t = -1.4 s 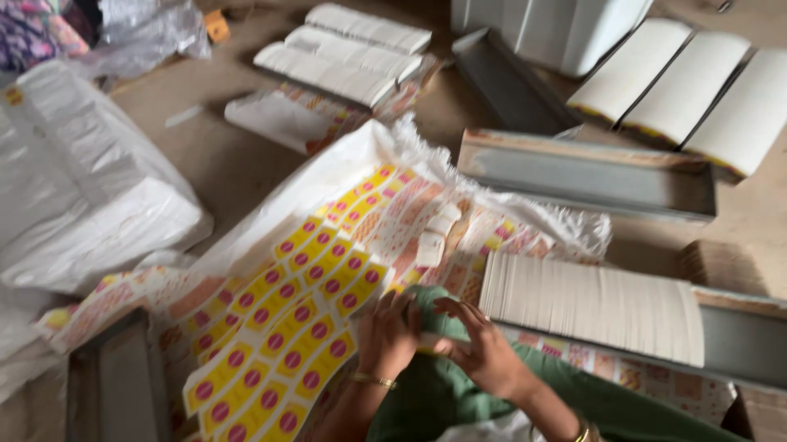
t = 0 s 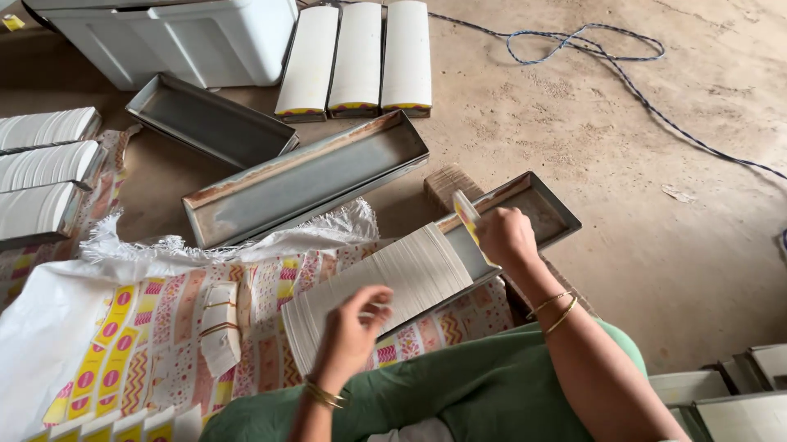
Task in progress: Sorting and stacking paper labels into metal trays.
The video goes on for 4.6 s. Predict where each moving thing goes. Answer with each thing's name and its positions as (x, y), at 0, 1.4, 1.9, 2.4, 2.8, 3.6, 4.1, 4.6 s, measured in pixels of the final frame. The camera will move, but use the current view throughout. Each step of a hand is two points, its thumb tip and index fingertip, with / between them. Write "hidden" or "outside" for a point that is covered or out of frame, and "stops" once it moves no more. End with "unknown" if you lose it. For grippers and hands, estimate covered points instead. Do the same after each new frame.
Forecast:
left hand: (386, 307)/(383, 289) (391, 295)/(378, 274) outside outside outside outside outside outside
right hand: (479, 229)/(480, 233) (477, 226)/(481, 207) unknown

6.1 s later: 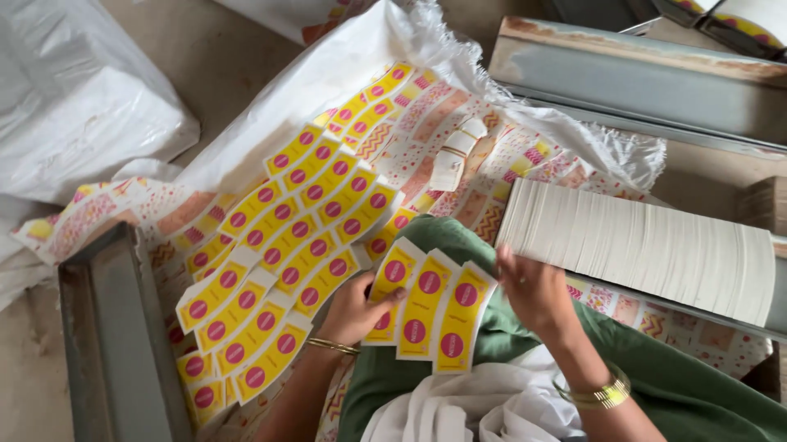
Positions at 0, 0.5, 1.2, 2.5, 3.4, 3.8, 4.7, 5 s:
bunch of yellow and pink paper labels: (425, 307) (475, 312) (556, 302) (573, 316) (579, 291) (442, 299) (412, 301) (432, 305)
left hand: (403, 291)/(391, 283) (464, 320)/(458, 301) (526, 311)/(507, 300) (553, 273)/(535, 276) (551, 305)/(543, 255) (414, 296)/(428, 277) (436, 307)/(403, 242) (440, 292)/(413, 238)
right hand: (490, 261)/(493, 282) (502, 307)/(512, 299) (571, 293)/(577, 282) (579, 293)/(553, 283) (565, 297)/(533, 272) (436, 330)/(446, 262) (434, 306)/(440, 285) (496, 290)/(475, 255)

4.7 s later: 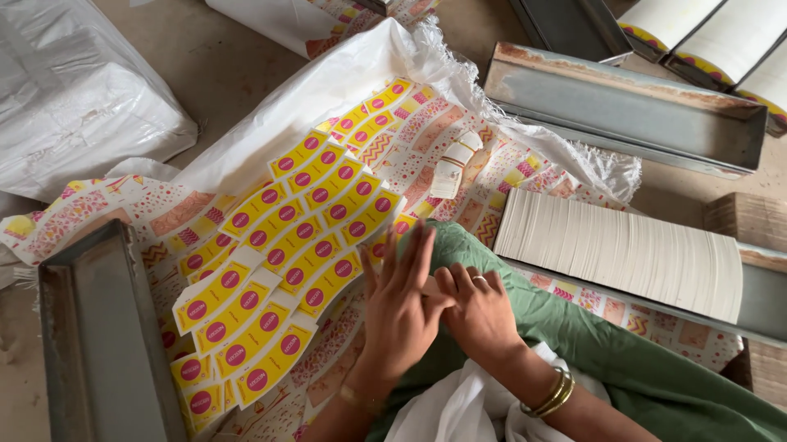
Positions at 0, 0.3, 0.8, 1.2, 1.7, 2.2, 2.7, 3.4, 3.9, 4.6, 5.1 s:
bunch of yellow and pink paper labels: (432, 287) (451, 289) (438, 285) (428, 278) (427, 272) (430, 269) (428, 269) (773, 212) (723, 254) (736, 258) hidden
left hand: (454, 293)/(421, 233) (452, 283)/(426, 232) (437, 280)/(425, 232) (409, 276)/(420, 259) (370, 287)/(380, 254) (368, 271)/(371, 237) (436, 270)/(432, 249) (602, 228)/(633, 205) (648, 251)/(670, 238) (748, 301)/(765, 243) (706, 263)/(719, 218)
right hand: (441, 300)/(447, 280) (511, 276)/(487, 246) (448, 308)/(446, 261) (439, 300)/(439, 256) (432, 288)/(442, 259) (439, 286)/(446, 258) (429, 280)/(451, 258) (758, 229)/(781, 230) (721, 255)/(736, 253) (743, 249)/(733, 244) (757, 251)/(747, 250)

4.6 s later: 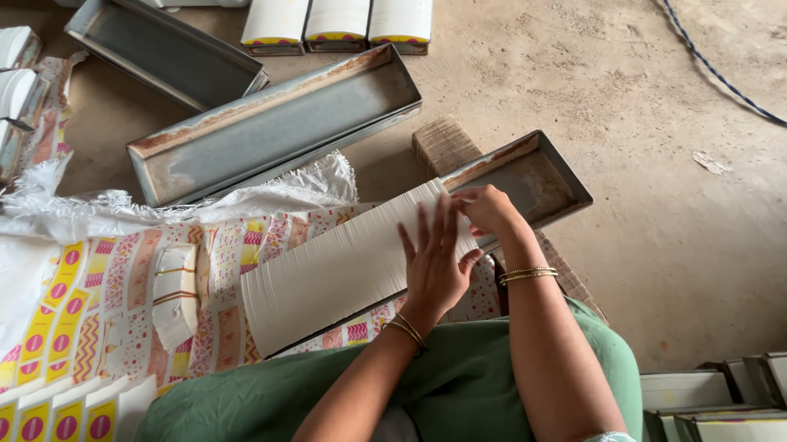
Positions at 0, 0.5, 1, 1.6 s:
left hand: (476, 256)/(449, 205) (426, 250)/(407, 208) outside outside
right hand: (458, 202)/(454, 197) (477, 185)/(477, 183) (363, 271)/(359, 261) outside

